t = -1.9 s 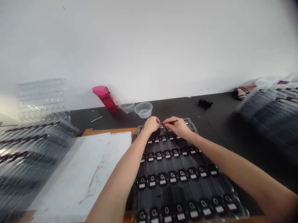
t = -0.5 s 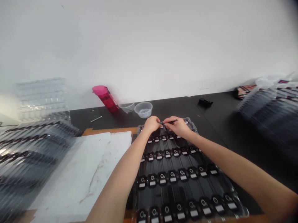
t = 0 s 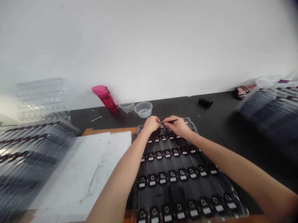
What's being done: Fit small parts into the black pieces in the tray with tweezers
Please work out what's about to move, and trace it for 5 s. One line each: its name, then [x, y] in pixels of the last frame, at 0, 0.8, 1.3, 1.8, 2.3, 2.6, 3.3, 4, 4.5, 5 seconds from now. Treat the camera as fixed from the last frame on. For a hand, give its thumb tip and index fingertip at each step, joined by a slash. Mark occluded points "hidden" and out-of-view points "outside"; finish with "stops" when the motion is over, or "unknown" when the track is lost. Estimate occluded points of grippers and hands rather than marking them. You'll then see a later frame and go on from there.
black tweezers: [169, 122] [177, 117] [174, 120] [158, 133] [158, 132] [165, 121] [164, 121] [163, 122] [164, 121] [167, 120]
left hand: [162, 126]/[160, 123] [159, 117]/[158, 120] [144, 128]/[147, 126] [138, 127]/[144, 128] [139, 127]/[145, 128] [144, 124]/[145, 126] [156, 124]/[152, 124] stops
right hand: [166, 124]/[163, 123] [169, 118]/[169, 117] [164, 122]/[164, 121] [150, 136]/[147, 135] [151, 133]/[148, 132] [157, 122]/[158, 120] [158, 123]/[157, 122] [157, 123]/[156, 123] [158, 123]/[157, 122] [161, 121]/[160, 120]

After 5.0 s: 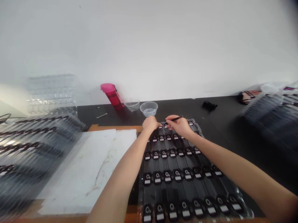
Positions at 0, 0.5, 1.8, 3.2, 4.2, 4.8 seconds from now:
black tweezers: [173, 120] [174, 119] [162, 127] [162, 124] stops
left hand: [161, 126]/[157, 124] [147, 114]/[151, 121] [139, 126]/[147, 133] [155, 126]/[152, 126] stops
right hand: [167, 121]/[166, 120] [165, 120]/[165, 119] [151, 130]/[151, 128] [156, 125]/[155, 125] stops

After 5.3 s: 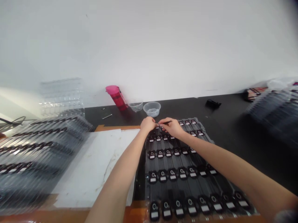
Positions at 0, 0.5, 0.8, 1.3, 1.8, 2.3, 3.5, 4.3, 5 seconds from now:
black tweezers: [165, 123] [165, 122] [164, 122] [165, 121] [165, 122] [165, 123] [171, 120] stops
left hand: [158, 126]/[155, 124] [158, 125]/[155, 123] [158, 125]/[155, 123] [158, 125]/[155, 123] [157, 125]/[155, 123] [157, 126]/[155, 123] [158, 125]/[155, 123] [157, 125]/[155, 123] [155, 118]/[154, 121]
right hand: [161, 125]/[159, 124] [161, 124]/[159, 123] [160, 124]/[158, 124] [160, 124]/[159, 123] [160, 123]/[159, 123] [160, 124]/[159, 124] [165, 122]/[164, 122] [167, 122]/[166, 121] [166, 121]/[166, 120]

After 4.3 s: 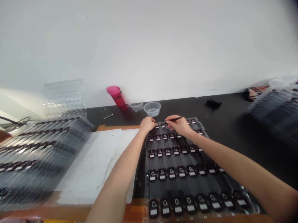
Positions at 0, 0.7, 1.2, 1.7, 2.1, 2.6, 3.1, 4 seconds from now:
black tweezers: [173, 120] [172, 118] [157, 126] [150, 133] [150, 133] [155, 127] [159, 121] [159, 123]
left hand: [157, 125]/[155, 122] [155, 117]/[154, 120] [133, 130]/[144, 132] [128, 132]/[139, 132] [130, 132]/[140, 132] [133, 132]/[140, 133] [146, 123]/[144, 124] [153, 126]/[150, 126]
right hand: [167, 121]/[166, 121] [166, 120]/[166, 119] [148, 132]/[149, 128] [143, 137]/[142, 137] [144, 137]/[142, 137] [146, 131]/[146, 129] [154, 122]/[153, 122] [154, 124]/[153, 125]

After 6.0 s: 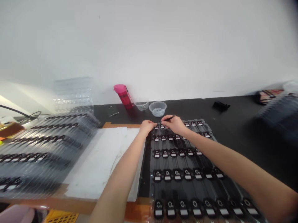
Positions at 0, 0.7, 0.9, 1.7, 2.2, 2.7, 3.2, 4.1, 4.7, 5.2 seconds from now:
black tweezers: [168, 119] [164, 120] [164, 120] [165, 120] [166, 119] [166, 120] [172, 117] [233, 127] [238, 130] [239, 129]
right hand: [162, 122]/[162, 122] [159, 123]/[159, 123] [159, 123]/[159, 123] [160, 121]/[159, 121] [160, 122]/[160, 122] [161, 122]/[160, 122] [165, 120]/[165, 120] [220, 126]/[219, 126] [228, 128]/[226, 128] [229, 127]/[227, 127]

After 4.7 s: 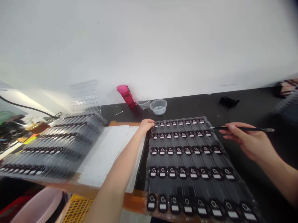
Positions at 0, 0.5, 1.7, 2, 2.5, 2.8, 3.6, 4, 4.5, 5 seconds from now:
black tweezers: [241, 129] [242, 128] [181, 137] [179, 133] [178, 136] [179, 137] [181, 140] [192, 135] [233, 131] [234, 131]
right hand: [229, 127]/[228, 127] [231, 126]/[229, 126] [172, 140]/[168, 137] [171, 137]/[168, 134] [170, 140]/[168, 137] [172, 141]/[169, 138] [174, 143]/[169, 142] [183, 138]/[180, 136] [221, 129]/[220, 127] [223, 129]/[222, 128]

